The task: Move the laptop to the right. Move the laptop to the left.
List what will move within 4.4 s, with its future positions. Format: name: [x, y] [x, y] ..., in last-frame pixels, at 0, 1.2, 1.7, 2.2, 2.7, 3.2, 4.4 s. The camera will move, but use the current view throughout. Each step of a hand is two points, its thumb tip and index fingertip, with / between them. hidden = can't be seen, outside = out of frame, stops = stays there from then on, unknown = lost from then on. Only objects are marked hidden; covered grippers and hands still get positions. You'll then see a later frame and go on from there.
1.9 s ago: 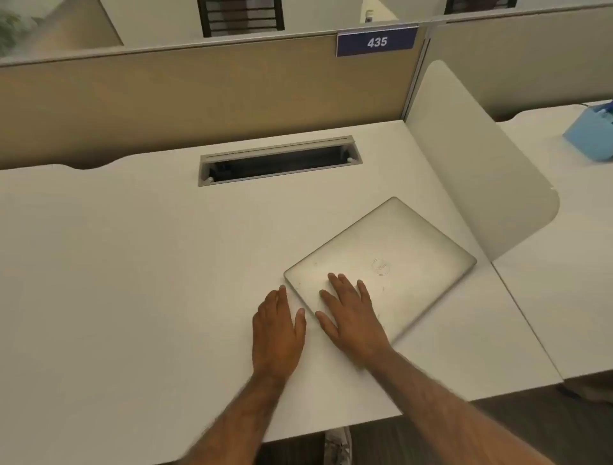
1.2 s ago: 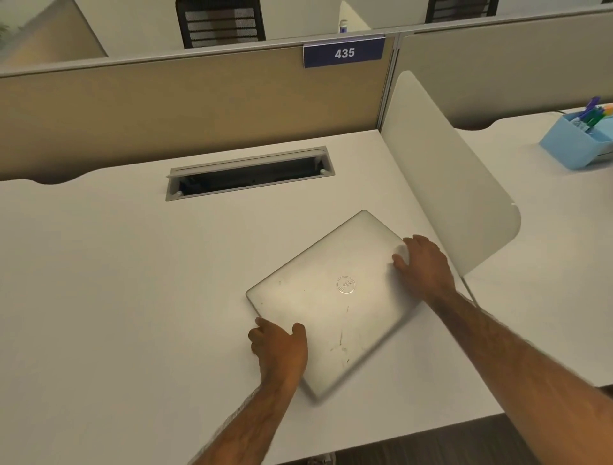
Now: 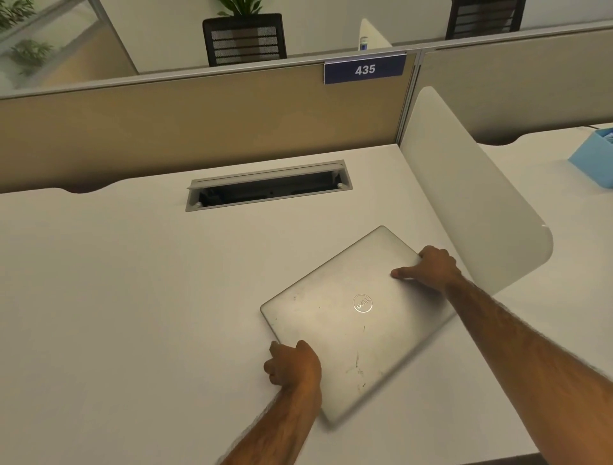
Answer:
silver Dell laptop: [362, 307] [285, 278] [226, 270] [212, 268] [211, 273] [208, 275] [203, 273]
left hand: [299, 349]/[278, 347] [219, 318]/[203, 317] [153, 303]/[143, 297] [138, 295]/[132, 287] [137, 302]/[131, 295] [142, 311]/[129, 311] [157, 256]/[154, 245]
right hand: [391, 274]/[419, 266] [318, 245]/[349, 236] [263, 241]/[299, 235] [249, 242]/[284, 238] [248, 248]/[283, 243] [240, 243]/[273, 234] [254, 259]/[284, 269]

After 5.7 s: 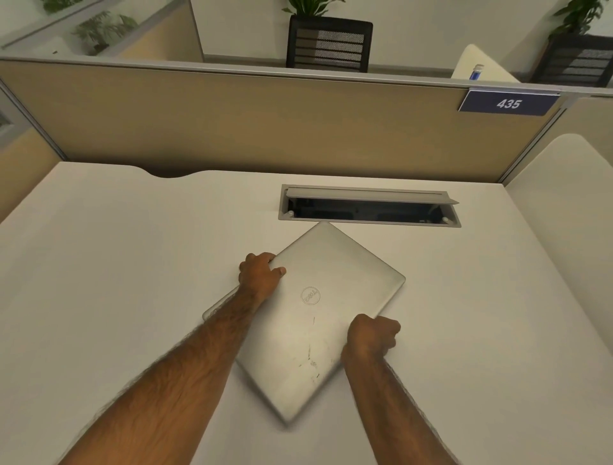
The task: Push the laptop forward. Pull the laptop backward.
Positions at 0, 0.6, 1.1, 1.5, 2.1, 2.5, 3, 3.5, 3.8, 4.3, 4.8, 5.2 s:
silver Dell laptop: [309, 301] [304, 300] [305, 306] [308, 308] [312, 310] [312, 311] [312, 311] [319, 309] [323, 309] stops
left hand: [283, 268]/[271, 258] [265, 278]/[252, 269] [262, 301]/[246, 293] [265, 316]/[245, 311] [270, 325]/[249, 322] [271, 325]/[248, 320] [273, 330]/[248, 316] [296, 347]/[266, 343] [305, 357]/[278, 352] [301, 359]/[283, 355] [280, 291]/[259, 292] [276, 270]/[252, 263]
right hand: [367, 334]/[374, 333] [357, 304]/[368, 303] [346, 278]/[366, 284] [340, 270]/[361, 275] [335, 271]/[356, 272] [338, 274]/[354, 278] [325, 282]/[355, 280] [319, 271]/[344, 261] [320, 272]/[341, 259] [320, 274]/[340, 262] [395, 317]/[418, 316] [386, 332]/[403, 357]

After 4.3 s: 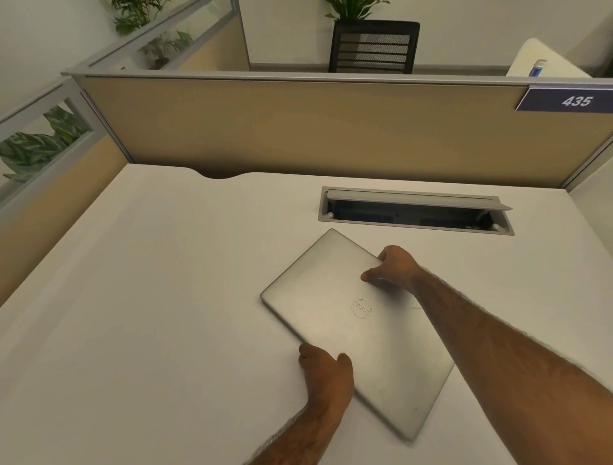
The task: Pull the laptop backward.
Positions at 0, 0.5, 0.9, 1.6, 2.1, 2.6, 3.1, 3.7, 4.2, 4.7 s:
silver Dell laptop: [361, 313] [362, 312] [361, 313] [362, 313] [365, 311] [385, 311] [395, 316] stops
left hand: [339, 358]/[321, 353] [320, 289]/[299, 289] [316, 269]/[293, 261] [323, 275]/[300, 258] [318, 280]/[293, 267] [327, 296]/[297, 284] [338, 309]/[306, 299] stops
right hand: [359, 276]/[380, 265] [437, 325]/[463, 326] [428, 340]/[445, 368] [423, 354]/[457, 363] [427, 337]/[460, 337] [443, 314]/[476, 312] [449, 312]/[482, 307] [447, 311]/[478, 306] [450, 311]/[481, 306] [454, 312]/[483, 309]

